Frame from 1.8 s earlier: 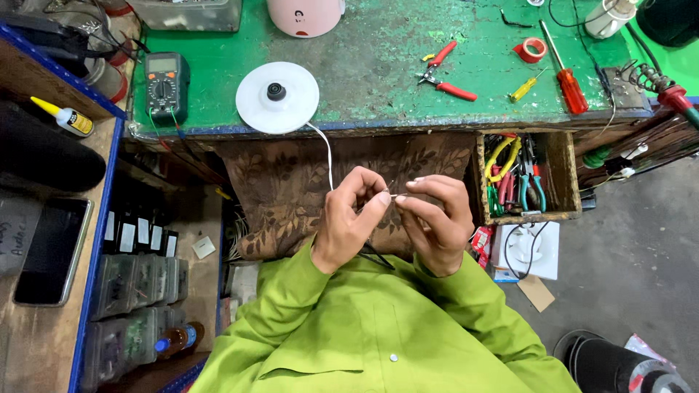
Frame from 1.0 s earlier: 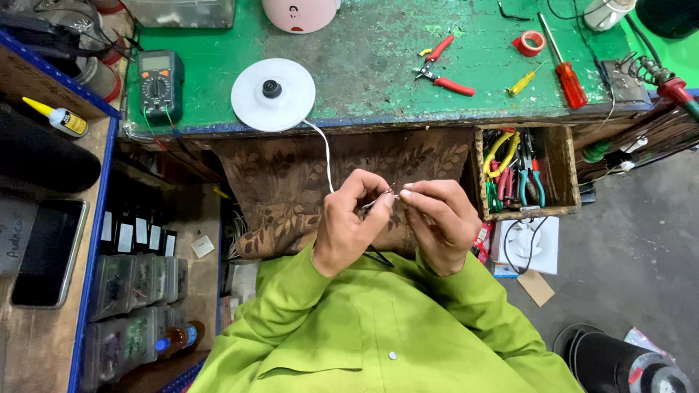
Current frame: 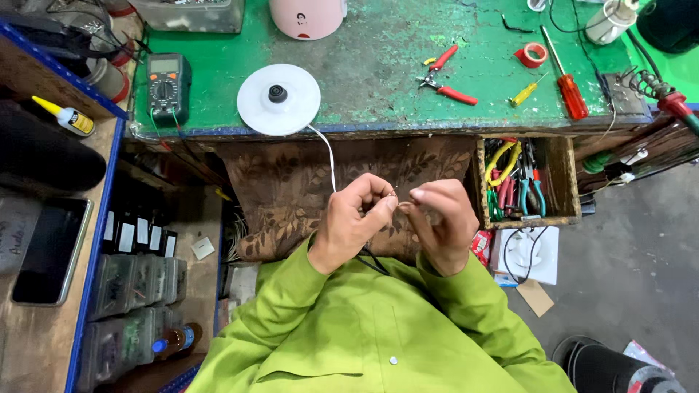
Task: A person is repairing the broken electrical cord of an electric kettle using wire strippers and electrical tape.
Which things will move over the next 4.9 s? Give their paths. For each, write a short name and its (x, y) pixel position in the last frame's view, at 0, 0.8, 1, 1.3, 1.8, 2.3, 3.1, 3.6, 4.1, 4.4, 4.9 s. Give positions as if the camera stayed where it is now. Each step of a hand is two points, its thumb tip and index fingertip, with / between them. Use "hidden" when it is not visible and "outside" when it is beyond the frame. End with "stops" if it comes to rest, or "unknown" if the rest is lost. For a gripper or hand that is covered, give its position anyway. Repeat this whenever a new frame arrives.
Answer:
white kettle base cord: (377, 201) (398, 220) (405, 224) (391, 203) (366, 185) (366, 187) (371, 194) (377, 203) (382, 209) (383, 212) (393, 215)
black cord with plug: (372, 260) (371, 272) (374, 272) (369, 260) (362, 249) (363, 252) (358, 258) (365, 264) (363, 266) (362, 266) (368, 268)
left hand: (393, 200)/(396, 200) (406, 226)/(408, 216) (406, 230)/(410, 221) (396, 210)/(401, 199) (376, 188)/(380, 182) (376, 191)/(381, 186) (384, 197)/(385, 187) (388, 208)/(390, 198) (391, 215)/(394, 209) (394, 215)/(394, 214) (394, 220)/(401, 210)
right hand: (403, 202)/(417, 192) (417, 224)/(420, 227) (416, 233)/(414, 236) (412, 224)/(426, 203) (398, 195)/(407, 191) (393, 196)/(398, 188) (397, 197)/(404, 188) (400, 206)/(405, 211) (406, 227)/(414, 200) (408, 221)/(407, 211) (406, 219)/(396, 216)

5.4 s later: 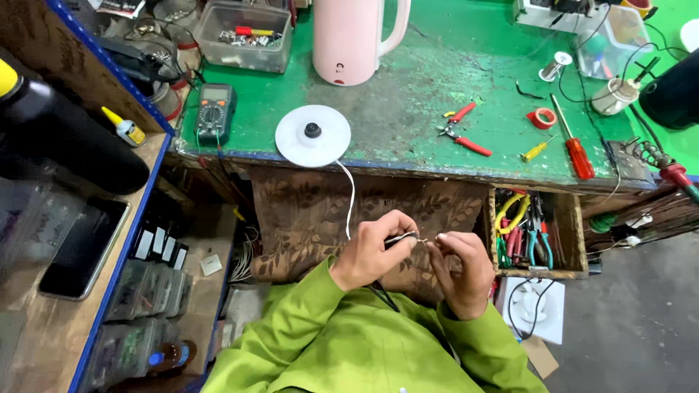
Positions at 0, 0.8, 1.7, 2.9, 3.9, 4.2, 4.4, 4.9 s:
white kettle base cord: (403, 236) (399, 239) (405, 250) (409, 244) (414, 255) (408, 253) (406, 254) (418, 254)
left hand: (414, 242)/(414, 234) (410, 244)/(414, 238) (413, 254)/(416, 251) (419, 247)/(420, 245) (418, 259)/(420, 252) (417, 258)/(418, 253) (414, 259)/(417, 256) (420, 258)/(420, 252)
right hand: (429, 246)/(442, 233) (422, 238)/(423, 238) (421, 272)/(436, 249) (425, 262)/(441, 242) (426, 265)/(423, 270) (421, 276)/(437, 250) (427, 269)/(429, 259) (429, 261)/(426, 267)

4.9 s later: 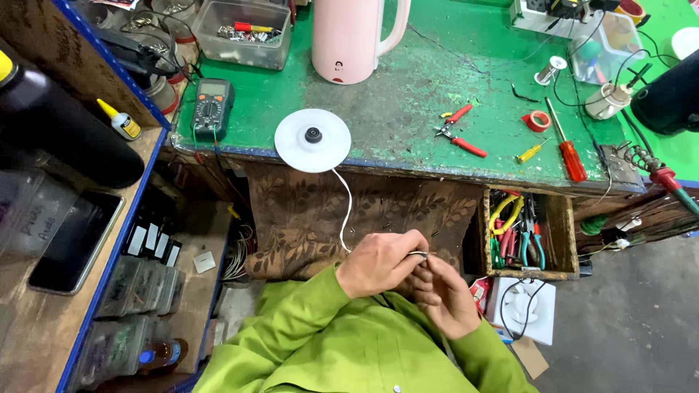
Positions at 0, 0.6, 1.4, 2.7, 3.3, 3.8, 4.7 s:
white kettle base cord: (417, 253) (412, 252) (401, 240) (403, 244) stops
left hand: (419, 256)/(419, 251) (419, 255)/(419, 250) (416, 237)/(422, 233) (413, 243)/(418, 242) (416, 245)/(423, 246) (418, 251)/(417, 245) (417, 248)/(416, 243)
right hand: (427, 260)/(425, 266) (428, 260)/(429, 255) (426, 244)/(419, 231) (425, 240)/(425, 234) (428, 241)/(426, 237) (428, 246)/(429, 244) (434, 249)/(439, 237)

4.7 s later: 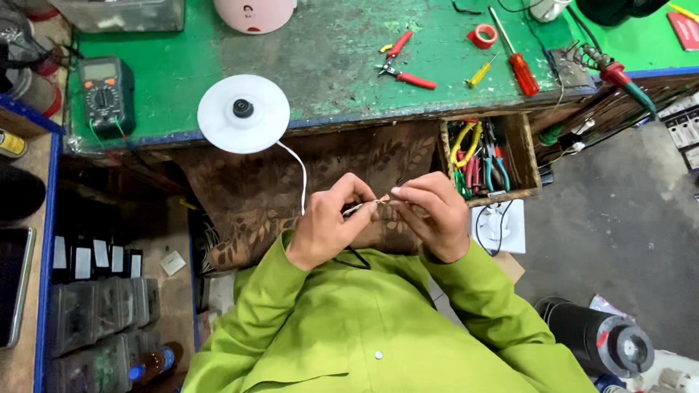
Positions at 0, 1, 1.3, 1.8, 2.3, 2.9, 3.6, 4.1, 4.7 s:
white kettle base cord: (356, 207) (371, 204) (370, 205) (373, 208) (375, 202) (379, 204) (380, 205) (380, 208) (384, 210)
left hand: (375, 205)/(373, 200) (381, 211)/(378, 215) (380, 206)/(382, 202) (382, 208)/(384, 207) (381, 203)/(382, 201) (386, 207)/(387, 202) (383, 208)/(383, 205) (388, 210)/(387, 206) (386, 214)/(386, 220)
right hand: (393, 202)/(394, 189) (390, 206)/(389, 212) (402, 201)/(395, 196) (392, 208)/(392, 205) (405, 203)/(405, 187) (397, 204)/(397, 199) (402, 208)/(400, 192) (400, 207)/(397, 204) (401, 215)/(401, 221)

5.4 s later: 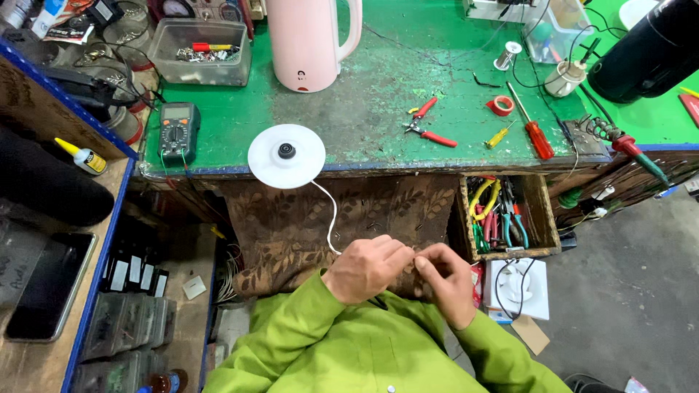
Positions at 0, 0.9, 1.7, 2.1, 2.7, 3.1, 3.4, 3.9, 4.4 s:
white kettle base cord: (401, 253) (402, 257) (399, 258) (400, 229) (397, 234) (397, 229) (387, 228) (386, 232) (395, 245)
left hand: (410, 261)/(406, 264) (403, 262)/(402, 269) (407, 265)/(408, 258) (405, 234)/(413, 230) (405, 235)/(405, 232) (405, 230)/(404, 231) (399, 230)/(400, 227) (397, 233)/(401, 230) (404, 245)/(410, 240)
right hand: (418, 260)/(415, 262) (418, 267)/(423, 279) (420, 261)/(416, 260) (419, 229)/(418, 230) (412, 241)/(411, 232) (412, 233)/(414, 232) (403, 230)/(403, 241) (411, 233)/(406, 231) (410, 251)/(406, 257)

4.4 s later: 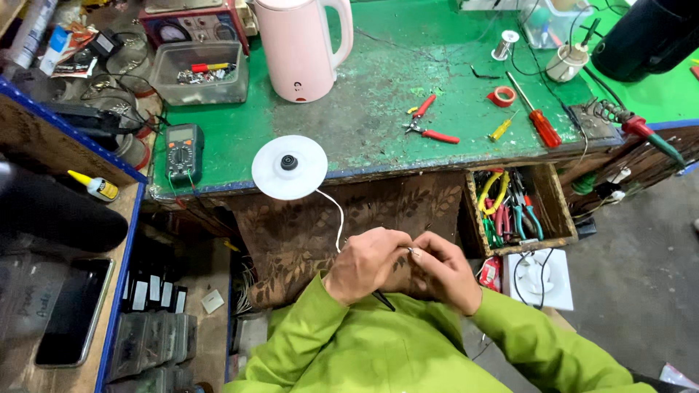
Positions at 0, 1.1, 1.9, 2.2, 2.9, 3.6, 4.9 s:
white kettle base cord: (398, 249) (369, 205) (381, 216) (380, 223) (384, 229) (381, 241) (381, 241)
black cord with plug: (382, 299) (396, 236) (421, 230) (422, 240) (424, 244) (406, 244) (407, 244)
left hand: (407, 249)/(413, 243) (374, 208)/(376, 194) (386, 219)/(390, 211) (396, 228)/(393, 219) (385, 230)/(394, 225) (394, 245)/(394, 240) (389, 235)/(394, 234)
right hand: (414, 254)/(410, 260) (408, 223)/(396, 207) (404, 219)/(407, 202) (403, 220)/(400, 213) (405, 227)/(403, 223) (403, 238)/(398, 234) (404, 234)/(395, 233)

